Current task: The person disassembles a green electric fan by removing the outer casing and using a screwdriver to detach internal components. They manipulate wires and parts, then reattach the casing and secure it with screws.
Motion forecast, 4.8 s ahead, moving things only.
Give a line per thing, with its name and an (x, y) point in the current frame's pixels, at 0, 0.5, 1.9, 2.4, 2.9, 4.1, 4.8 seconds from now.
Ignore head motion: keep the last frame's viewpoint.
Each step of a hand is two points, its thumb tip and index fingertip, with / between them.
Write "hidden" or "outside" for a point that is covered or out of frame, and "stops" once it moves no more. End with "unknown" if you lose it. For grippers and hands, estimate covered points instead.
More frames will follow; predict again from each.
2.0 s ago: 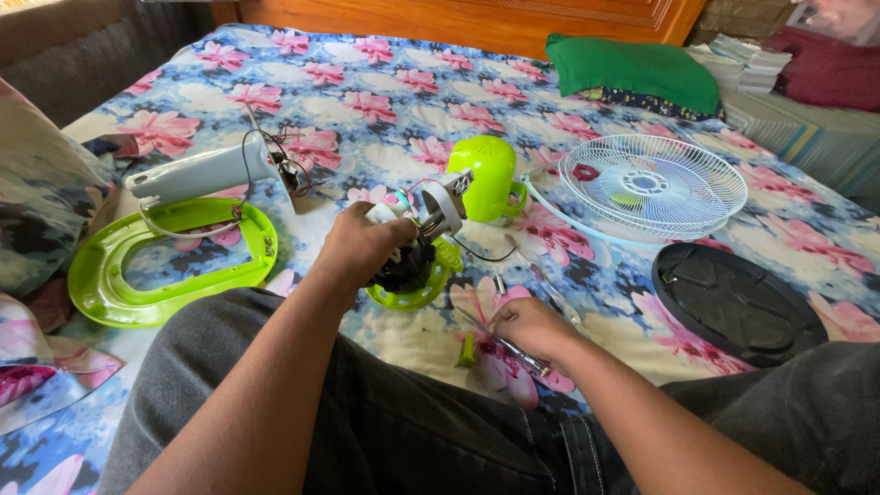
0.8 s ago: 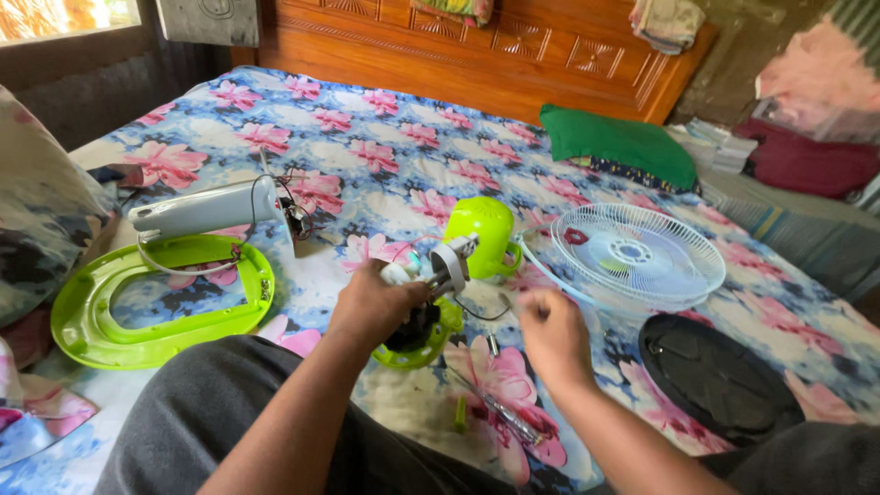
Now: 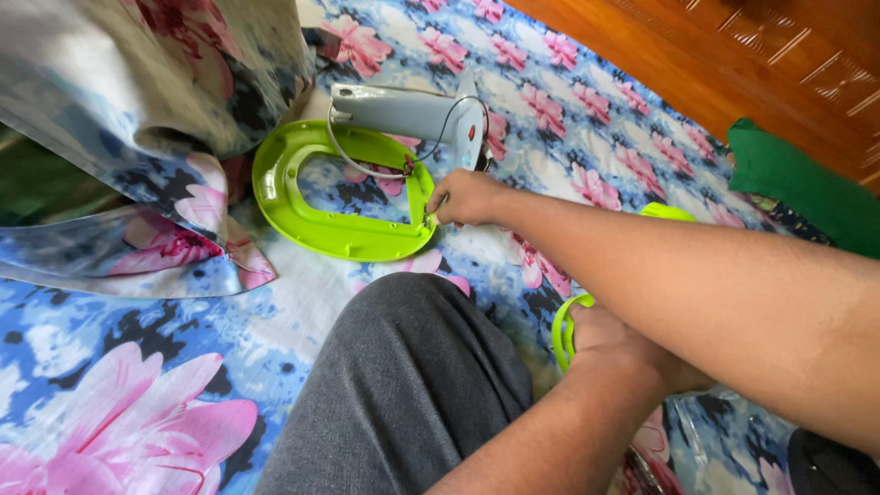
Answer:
fan motor assembly with white gearbox: (567, 334) (557, 333) (632, 318) (637, 316) (645, 314) (640, 311) (634, 309)
short metal pin: (698, 404) (698, 404) (698, 404) (698, 404) (718, 406) (697, 406) (695, 406)
left hand: (689, 364)/(657, 301) (695, 368)/(669, 300) (661, 282)/(612, 276) (656, 282)/(615, 271) (666, 281)/(629, 268) (662, 278)/(620, 263) (652, 276)/(617, 269)
right hand: (440, 221)/(432, 213) (428, 220)/(435, 217) (779, 362)/(771, 356) (695, 391)/(692, 397) (671, 405)/(670, 393) (662, 407)/(666, 401) (861, 455)/(848, 446)

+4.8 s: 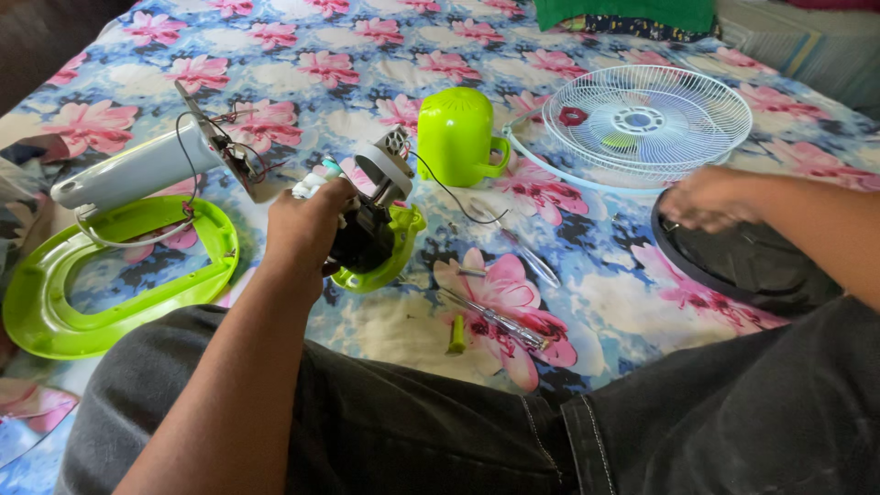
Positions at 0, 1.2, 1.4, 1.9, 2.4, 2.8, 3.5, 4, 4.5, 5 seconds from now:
fan motor assembly with white gearbox: (364, 223) (363, 223) (362, 224) (362, 225) (363, 218) (371, 226) (370, 224) (367, 225) (370, 226) (389, 227)
left hand: (345, 188)/(335, 196) (343, 187)/(332, 198) (344, 187)/(336, 197) (341, 186)/(329, 197) (347, 189)/(335, 193) (363, 198)/(345, 194) (356, 187)/(352, 190) (353, 187)/(345, 190) (356, 187)/(350, 184) (393, 218)/(361, 187)
right hand: (670, 216)/(664, 214) (674, 230)/(675, 228) (682, 230)/(673, 225) (678, 222)/(672, 219) (549, 242)/(543, 243) (505, 302)/(504, 299) (671, 232)/(665, 227) (679, 232)/(672, 221) (668, 230)/(670, 220) (667, 156)/(678, 152)

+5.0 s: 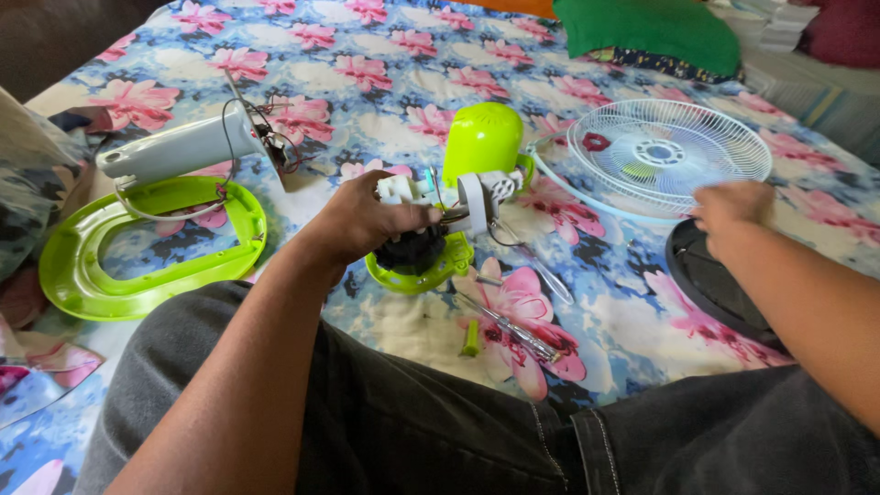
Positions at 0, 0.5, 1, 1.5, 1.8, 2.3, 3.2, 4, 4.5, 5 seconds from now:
fan motor assembly with white gearbox: (426, 227) (443, 228) (454, 241) (477, 272) (483, 275) (482, 275) (483, 256) (472, 247) (484, 258) (484, 262)
clear-handled tester screwdriver: (512, 330) (512, 330) (512, 330) (512, 330) (512, 330) (512, 330) (512, 330) (601, 245) (578, 211) (578, 209)
left hand: (434, 218)/(402, 187) (455, 244)/(409, 176) (452, 271)/(443, 197) (465, 308)/(476, 234) (467, 310)/(484, 239) (468, 311)/(486, 238) (477, 292)/(479, 229) (475, 285)/(477, 216) (479, 293)/(480, 223) (480, 301)/(484, 234)
right hand: (698, 188)/(709, 186) (558, 182)/(558, 171) (513, 223)/(509, 215) (514, 241)/(503, 237) (514, 251)/(501, 246) (512, 253)/(500, 256) (554, 219)/(566, 237) (676, 232)/(679, 226) (601, 214)/(606, 213) (600, 222)/(598, 201)

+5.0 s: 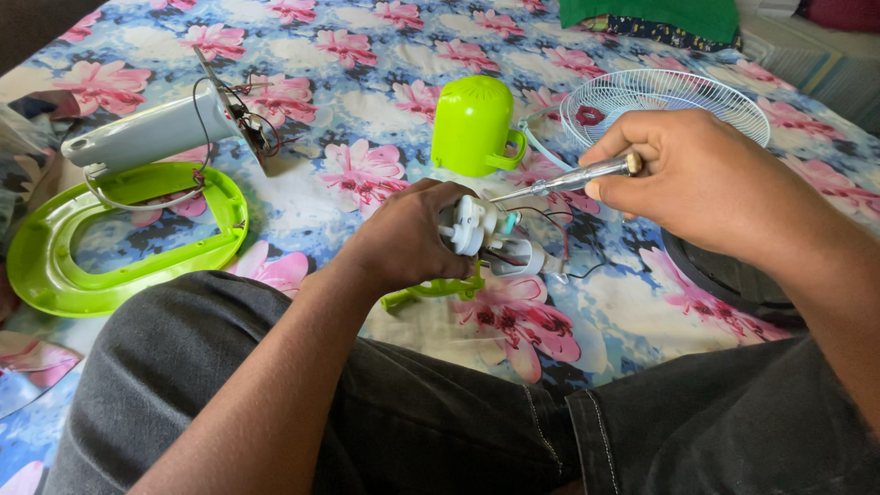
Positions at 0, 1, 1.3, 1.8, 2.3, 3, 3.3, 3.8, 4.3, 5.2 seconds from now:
fan motor assembly with white gearbox: (470, 239) (488, 251) (492, 256) stops
clear-handled tester screwdriver: (567, 180) (580, 201) (570, 211) (579, 217) (576, 237) (574, 228) (571, 242) (597, 236) (538, 214) (540, 217)
left hand: (466, 280)/(470, 210) (476, 289)/(483, 215) (475, 290)/(487, 219) (480, 293)/(490, 221) (474, 293)/(494, 218) (479, 294)/(489, 214) (481, 295)/(485, 221) (480, 292)/(482, 220) (478, 294)/(491, 211) (477, 297)/(488, 217)
right hand: (589, 194)/(587, 172) (571, 208)/(587, 197) (571, 202)/(599, 217) (555, 223)/(563, 214) (566, 222)/(574, 252) (559, 237)/(564, 237) (554, 248)/(572, 253) (568, 217)/(573, 242) (536, 237)/(517, 235) (530, 247)/(517, 233)

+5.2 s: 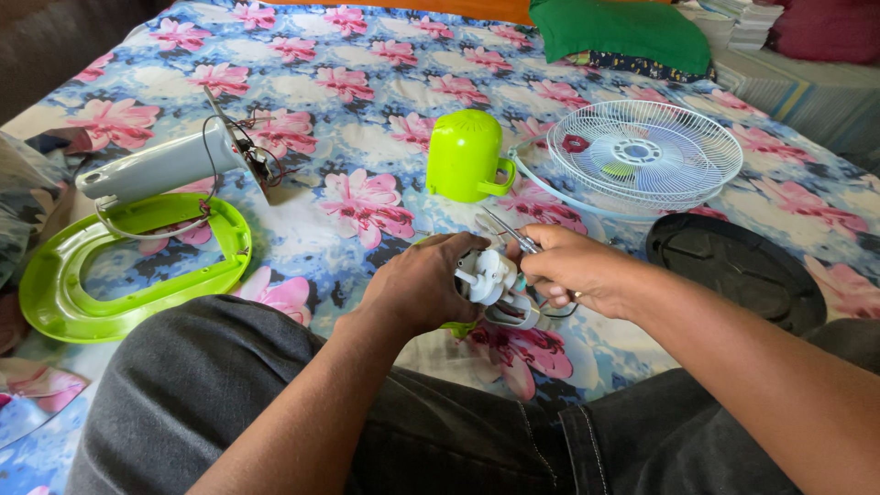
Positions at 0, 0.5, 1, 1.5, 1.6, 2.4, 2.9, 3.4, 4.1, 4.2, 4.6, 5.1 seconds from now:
clear-handled tester screwdriver: (529, 247) (530, 247) (542, 237) (564, 260) (565, 263) (560, 258) (556, 267) (558, 262) (543, 265) (541, 270) (563, 276) (572, 277)
right hand: (523, 274)/(510, 260) (519, 287)/(514, 261) (531, 252)/(520, 245) (569, 257)/(554, 260) (566, 264)/(549, 266) (565, 276)/(549, 254) (543, 280)/(548, 264) (553, 276)/(549, 256) (546, 281)/(532, 268) (541, 271)/(532, 266) (544, 265)/(539, 273) (547, 265)/(537, 279)

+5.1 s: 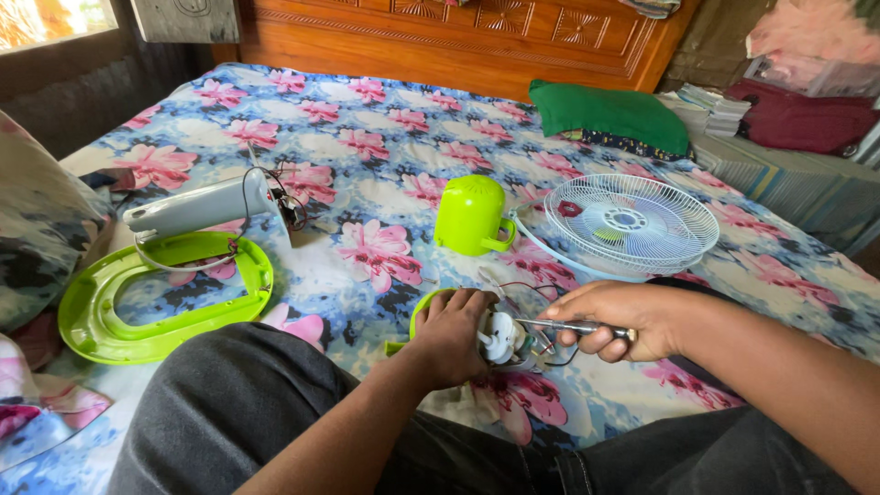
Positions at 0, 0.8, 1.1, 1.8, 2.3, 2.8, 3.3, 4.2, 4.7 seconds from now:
clear-handled tester screwdriver: (575, 326) (575, 331) (569, 331) (549, 327) (548, 328) (562, 311) (577, 327) (563, 319) (559, 320)
left hand: (486, 370)/(493, 298) (487, 374)/(497, 299) (485, 376)/(499, 299) (484, 381)/(493, 300) (487, 382)/(493, 299) (486, 379)/(492, 300) (489, 379)/(506, 313) stops
right hand: (552, 314)/(543, 326) (544, 318)/(545, 335) (546, 318)/(553, 339) (536, 353)/(545, 349) (536, 352)/(543, 350) (549, 330)/(525, 315) (578, 319)/(562, 324) (554, 327)/(544, 314) (557, 322)/(569, 317)

